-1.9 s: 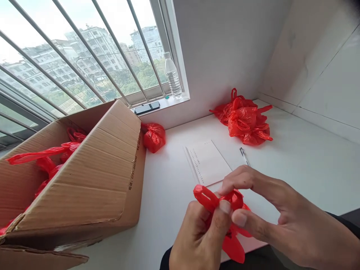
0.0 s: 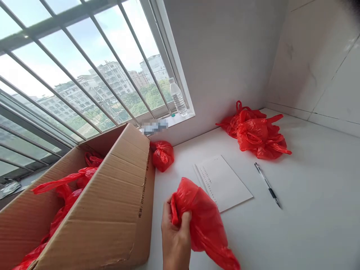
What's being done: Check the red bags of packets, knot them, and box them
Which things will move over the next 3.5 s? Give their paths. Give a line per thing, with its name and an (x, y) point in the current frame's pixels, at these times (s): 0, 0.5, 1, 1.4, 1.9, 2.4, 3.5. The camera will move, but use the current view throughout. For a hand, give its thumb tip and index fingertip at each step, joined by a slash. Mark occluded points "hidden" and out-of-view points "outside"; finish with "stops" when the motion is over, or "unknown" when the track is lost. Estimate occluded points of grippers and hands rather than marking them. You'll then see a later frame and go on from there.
red plastic bag of packets: (200, 218) (178, 146) stops
red plastic bag of packets: (253, 134) (253, 134) (253, 134) (252, 134) (235, 150) (231, 238) (228, 234)
left hand: (186, 202)/(181, 192) (182, 155)/(177, 149) (192, 165)/(189, 156) (197, 194)/(194, 186) (211, 198)/(207, 186) (200, 225)/(198, 214) (185, 233)/(186, 229)

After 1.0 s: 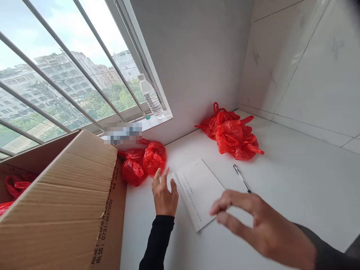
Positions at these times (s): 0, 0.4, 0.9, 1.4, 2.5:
red plastic bag of packets: (229, 137) (230, 138) (217, 160) outside outside
left hand: (171, 179)/(168, 169) (178, 219)/(174, 208) (194, 226)/(188, 210) (182, 264)/(179, 247) outside
right hand: (222, 186)/(216, 185) (222, 134)/(227, 124) (224, 143)/(223, 145) (246, 225)/(253, 236) (249, 220)/(242, 210)

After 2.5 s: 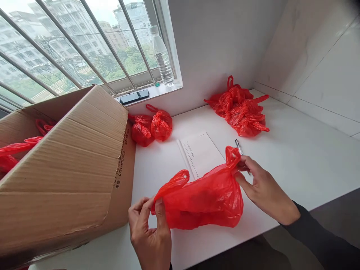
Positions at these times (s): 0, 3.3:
red plastic bag of packets: (201, 200) (202, 215)
left hand: (160, 202)/(161, 199) (174, 220)/(143, 201)
right hand: (235, 171)/(232, 165) (214, 204)/(208, 200)

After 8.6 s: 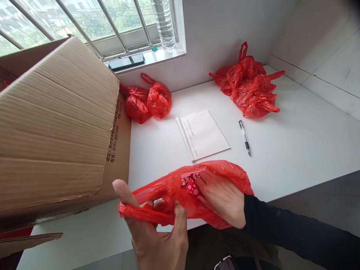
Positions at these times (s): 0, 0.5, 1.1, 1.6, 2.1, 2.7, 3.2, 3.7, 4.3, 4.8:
red plastic bag of packets: (194, 194) (194, 197) (196, 197) (198, 197) (198, 196) (199, 196) (198, 197) (199, 199) (203, 197) (204, 197)
right hand: (201, 193)/(199, 188) (201, 197)/(194, 186) (198, 199)/(193, 190) (208, 194)/(202, 187) (210, 191)/(201, 185) (205, 199)/(209, 198) (210, 206)/(197, 199) (206, 201)/(198, 197) (220, 182)/(215, 179) (214, 181)/(213, 182)

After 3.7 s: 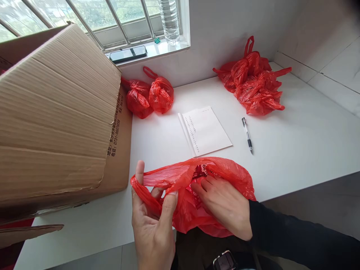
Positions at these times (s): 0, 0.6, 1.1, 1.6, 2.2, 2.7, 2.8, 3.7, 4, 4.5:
red plastic bag of packets: (200, 194) (204, 192) (205, 192) (205, 193) (206, 192) (206, 189) stops
left hand: (176, 189)/(138, 168) (177, 188)/(144, 167) (177, 187)/(144, 166) (175, 186)/(144, 165) (175, 185)/(146, 164) stops
right hand: (206, 197)/(199, 193) (221, 179)/(216, 175) (215, 177)/(214, 178) (221, 184)/(220, 185) (220, 176)/(223, 183) (220, 165)/(221, 172) (222, 166)/(226, 175) (222, 164)/(231, 177) (228, 180)/(230, 187) (221, 185)/(216, 180)

